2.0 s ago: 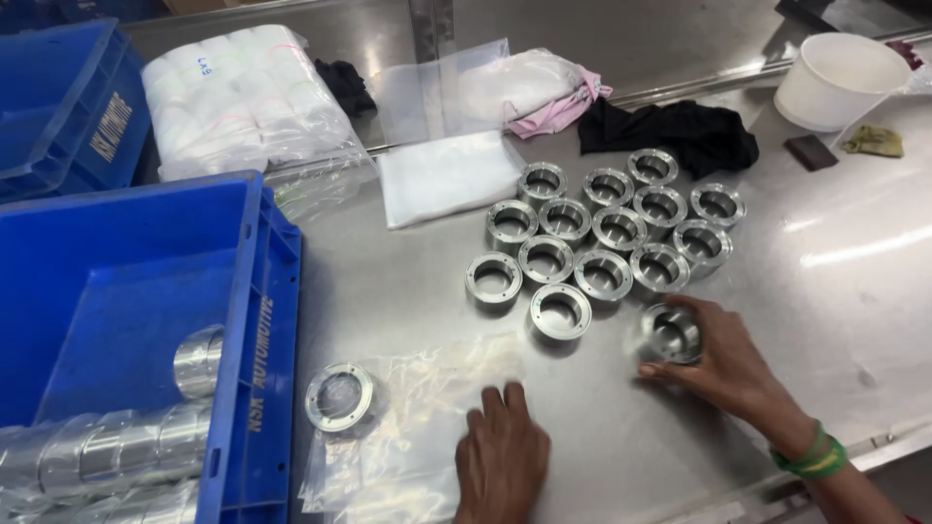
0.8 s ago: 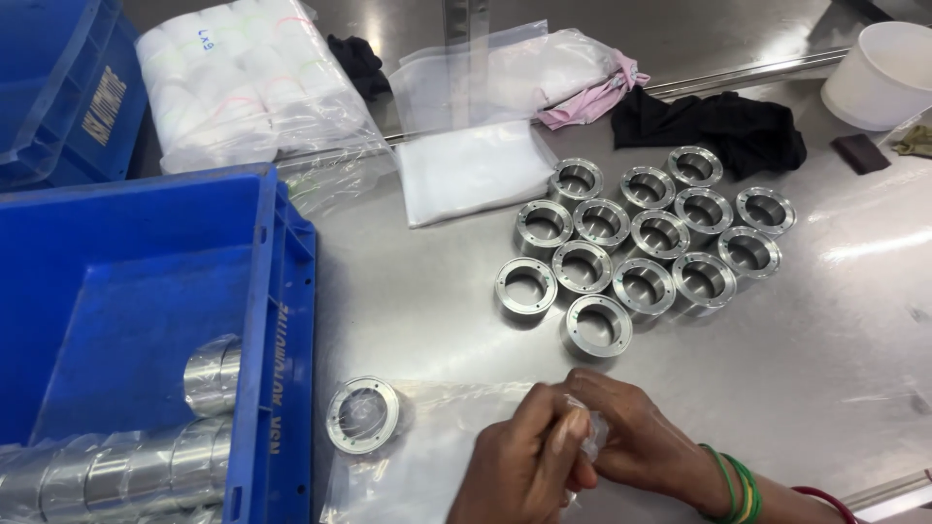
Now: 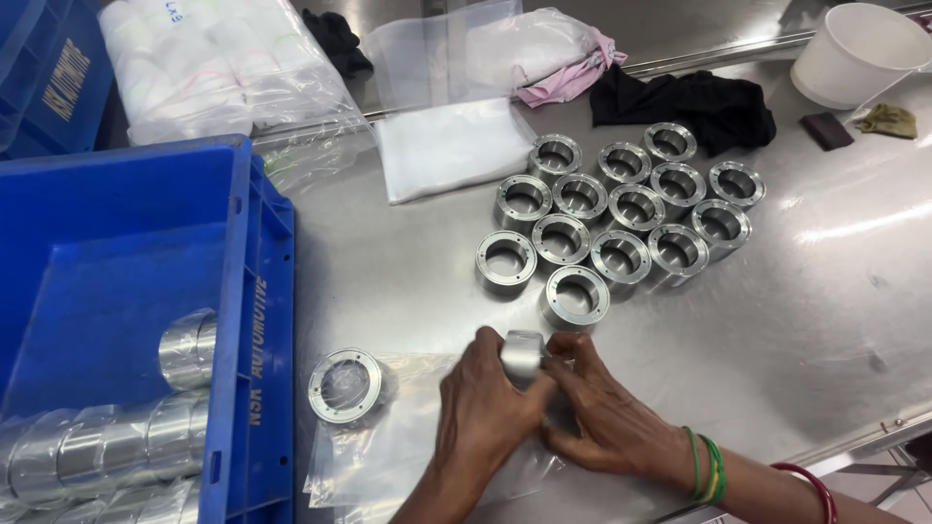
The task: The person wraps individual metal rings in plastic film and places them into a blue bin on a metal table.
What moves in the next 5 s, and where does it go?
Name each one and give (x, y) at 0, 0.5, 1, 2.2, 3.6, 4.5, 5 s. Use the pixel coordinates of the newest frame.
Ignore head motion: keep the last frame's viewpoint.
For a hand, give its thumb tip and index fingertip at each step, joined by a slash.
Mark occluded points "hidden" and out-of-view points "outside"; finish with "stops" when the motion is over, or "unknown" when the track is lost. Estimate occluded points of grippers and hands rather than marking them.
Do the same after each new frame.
metal ring: (521, 358) (411, 342) (346, 315) stops
metal ring: (505, 261) (505, 261) (508, 314) (508, 433) (391, 241) stops
metal ring: (577, 297) (577, 297) (577, 297) (577, 297) (577, 297) (475, 414) (490, 391)
clear plastic bag: (521, 364) (422, 343) (346, 315) stops
clear plastic bag: hidden hidden hidden hidden (434, 410) (471, 418) (540, 378)
left hand: (540, 371)/(504, 355) (537, 458)/(540, 434) (506, 439)/(491, 445) (539, 409)/(544, 422) (498, 426)/(493, 423) (461, 397)/(457, 412) (495, 413)/(474, 346)
right hand: (546, 425)/(536, 357) (417, 330)/(434, 305) (493, 352)/(485, 298) (518, 451)/(510, 401) (484, 315)/(478, 254) (504, 385)/(506, 362) (544, 388)/(532, 377)

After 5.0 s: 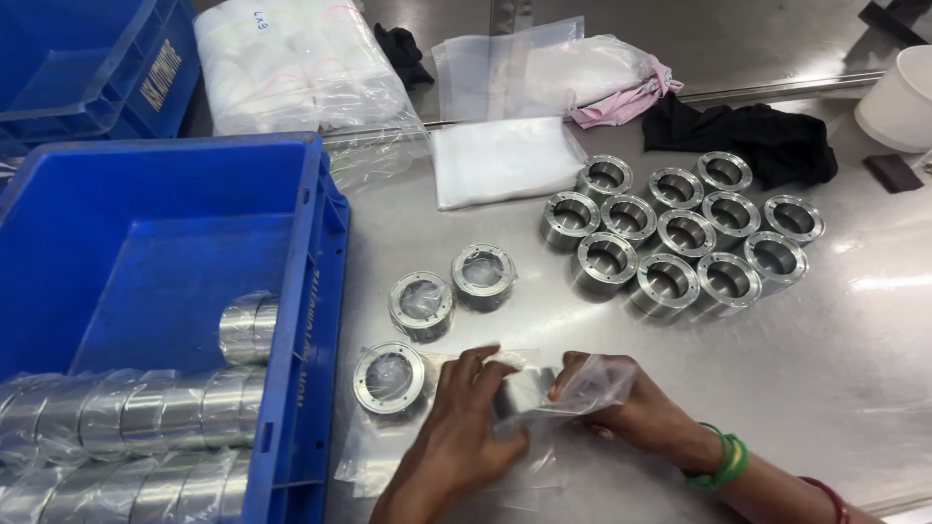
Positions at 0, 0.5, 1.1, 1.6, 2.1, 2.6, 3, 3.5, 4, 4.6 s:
metal ring: (524, 394) (579, 366) (456, 323) (459, 315) stops
metal ring: (571, 218) (571, 218) (571, 218) (531, 284) (549, 424) (477, 427) (513, 401) (543, 385) (508, 264) (491, 254)
metal ring: (606, 262) (606, 262) (606, 262) (606, 262) (606, 262) (606, 262) (606, 262) (606, 262) (606, 262) (567, 405)
clear plastic bag: (568, 393) (575, 366) (456, 324) (459, 315) stops
left hand: (520, 424)/(504, 356) (573, 413)/(547, 401) (519, 459)/(507, 444) (517, 439)/(505, 433) (501, 414)/(504, 428) (573, 395)/(573, 403) (513, 426)/(488, 390) (518, 421)/(519, 401) (520, 447)/(512, 437) (500, 415)/(488, 423)
right hand: (568, 407)/(556, 395) (561, 404)/(570, 342) (439, 295)/(454, 281) (505, 323)/(514, 259) (535, 438)/(522, 364) (522, 423)/(525, 382) (554, 408)/(551, 418) (526, 415)/(539, 353) (510, 228)/(518, 225) (560, 433)/(548, 359)

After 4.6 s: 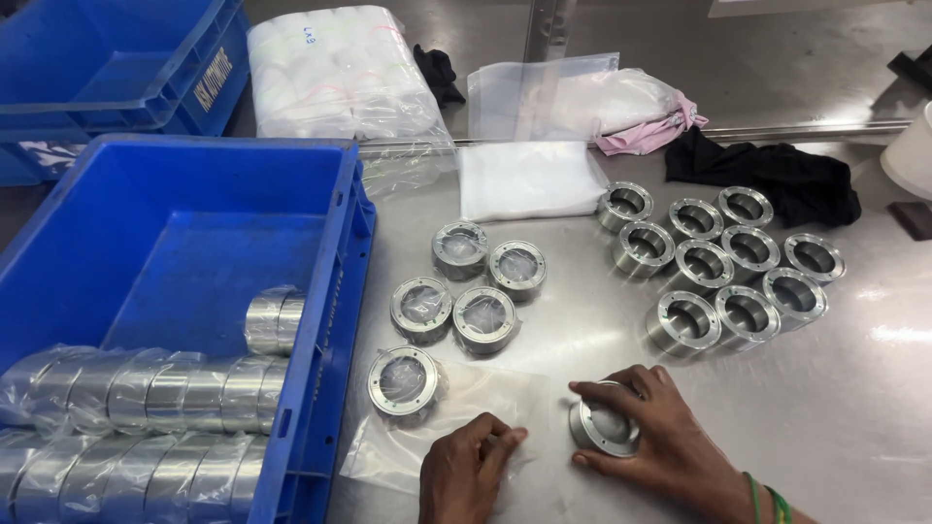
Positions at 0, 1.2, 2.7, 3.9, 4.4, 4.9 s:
metal ring: (403, 381) (403, 381) (418, 374) (473, 372) (506, 435) (203, 315)
metal ring: (421, 309) (421, 309) (421, 309) (498, 372) (529, 433) (234, 315)
metal ring: (484, 319) (484, 319) (484, 319) (572, 391) (556, 436) (229, 321)
metal ring: (606, 419) (556, 410) (506, 319) (608, 374) (581, 437) (258, 323)
clear plastic bag: (421, 309) (421, 309) (421, 309) (500, 371) (530, 434) (215, 317)
clear plastic bag: (484, 319) (484, 319) (484, 319) (569, 393) (555, 434) (267, 317)
left hand: (521, 432)/(508, 439) (543, 456)/(523, 403) (482, 390)/(416, 312) (507, 403)/(469, 350) (527, 499)/(513, 392) (210, 363)/(234, 254)
right hand: (581, 457)/(573, 381) (579, 422)/(577, 421) (483, 274)/(494, 281) (581, 435)/(558, 372) (577, 483)/(528, 381) (318, 357)/(272, 255)

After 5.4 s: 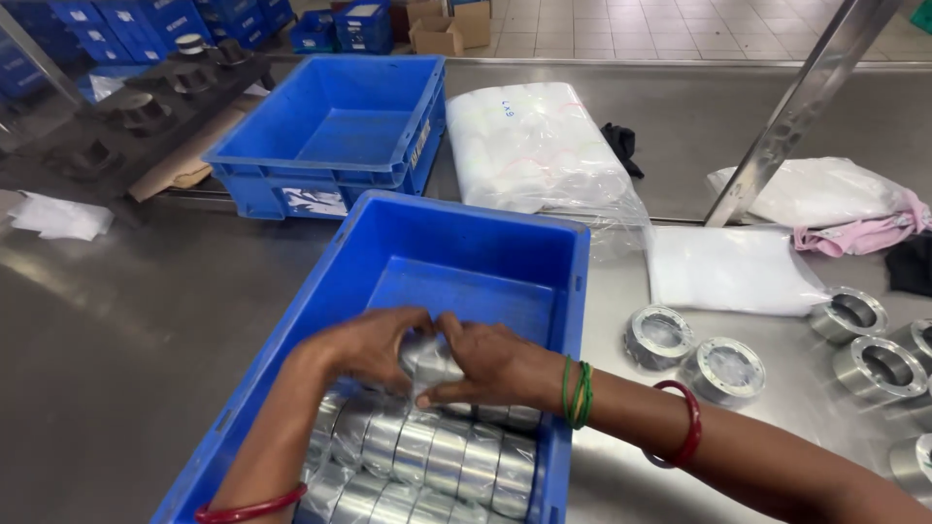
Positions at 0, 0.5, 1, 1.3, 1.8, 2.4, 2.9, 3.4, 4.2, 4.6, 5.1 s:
metal ring: (408, 361) (446, 368) (422, 366) (404, 365) stops
metal ring: (428, 364) (464, 376) (443, 373) (425, 371) stops
metal ring: (658, 336) (658, 336) (658, 336) (652, 334) (655, 468) (338, 307) (355, 346) (353, 358) hidden hidden hidden
metal ring: (449, 370) (478, 391) stops
metal ring: (725, 371) (725, 371) (682, 314) (652, 317) (671, 470) (363, 319) (383, 348) (379, 361) hidden hidden hidden
metal ring: (469, 376) (492, 391) stops
left hand: (410, 396)/(431, 327) (471, 378)/(472, 346) (493, 387)/(496, 321) (748, 506)/(719, 447) (676, 469)/(624, 419) (316, 274)/(322, 252) (387, 261)/(382, 277) (410, 292)/(394, 336) (421, 324)/(408, 319) unknown
right hand: (423, 407)/(441, 332) (657, 348)/(654, 315) (658, 353)/(668, 300) (629, 354)/(636, 289) outside/(651, 425) (354, 290)/(346, 286) (415, 284)/(404, 276) (488, 366)/(468, 353) (777, 388)/(755, 381) (785, 275)/(786, 255) (749, 314)/(711, 250)

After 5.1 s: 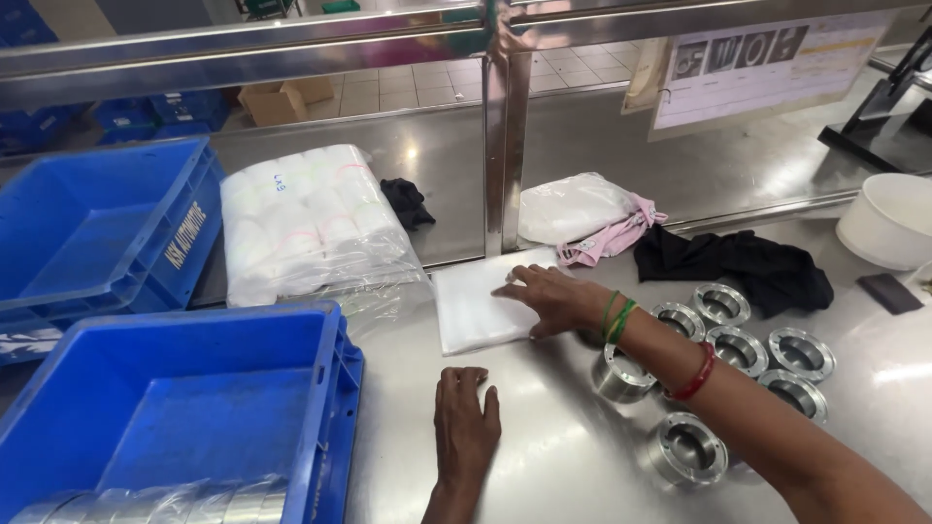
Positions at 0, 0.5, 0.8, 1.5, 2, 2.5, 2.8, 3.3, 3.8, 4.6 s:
metal ring: (689, 450) (689, 450) (689, 450) (689, 450) (689, 450) (689, 446) outside outside outside outside
stack of clear plastic bags: hidden (498, 301) (507, 295) outside outside outside stops
left hand: (495, 395)/(483, 377) (493, 384)/(490, 377) (491, 380)/(488, 372) (512, 515)/(497, 486) outside outside outside outside outside outside
right hand: (537, 344)/(495, 291) (533, 310)/(511, 293) (531, 286)/(517, 264) (612, 493)/(588, 478) outside/(565, 509) (684, 502)/(662, 413) outside/(666, 492) outside outside outside/(599, 522)

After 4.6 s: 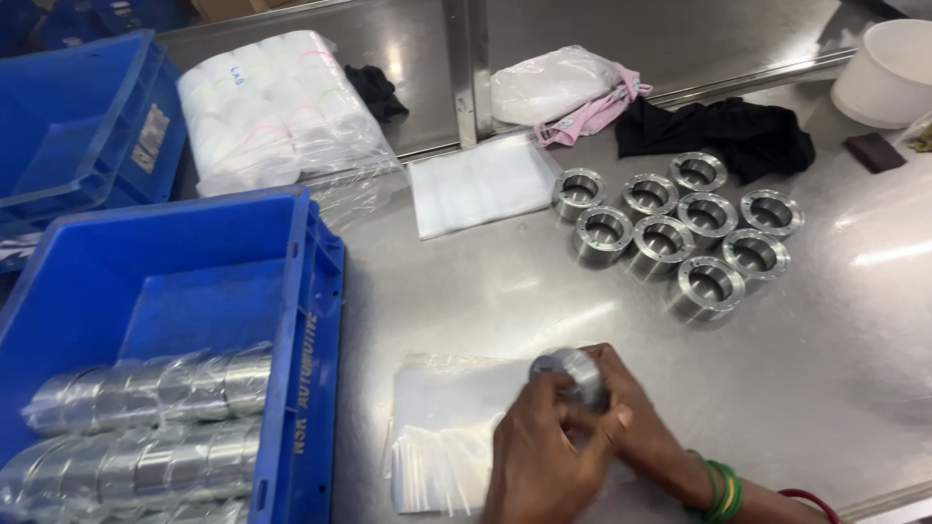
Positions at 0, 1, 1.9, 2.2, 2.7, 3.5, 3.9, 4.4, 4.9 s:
metal ring: (568, 381) (434, 414) stops
metal ring: (601, 234) (601, 234) (630, 399) (571, 397) (563, 409) (624, 345) (525, 279) stops
metal ring: (577, 194) (577, 194) (577, 194) (577, 194) (577, 194) (577, 194) (582, 182) (631, 333) (577, 404)
clear plastic bag: hidden hidden (537, 423) (556, 408) (591, 386) (626, 344) (525, 279) stops
clear plastic bag: hidden hidden hidden hidden hidden hidden hidden (512, 409) (550, 409)
left hand: (617, 414)/(564, 382) (577, 459)/(570, 440) (571, 416)/(573, 434) (556, 391)/(547, 404) (565, 454)/(535, 376) (604, 438)/(588, 399) (596, 435)/(591, 440) (590, 428)/(575, 428) (549, 399)/(544, 408)
right hand: (559, 415)/(564, 368) (496, 308)/(498, 284) (622, 390)/(592, 339) (573, 391)/(580, 367) (590, 403)/(576, 379) (589, 331)/(600, 299) (542, 223)/(561, 191) (601, 358)/(608, 300) (575, 384)/(575, 377)

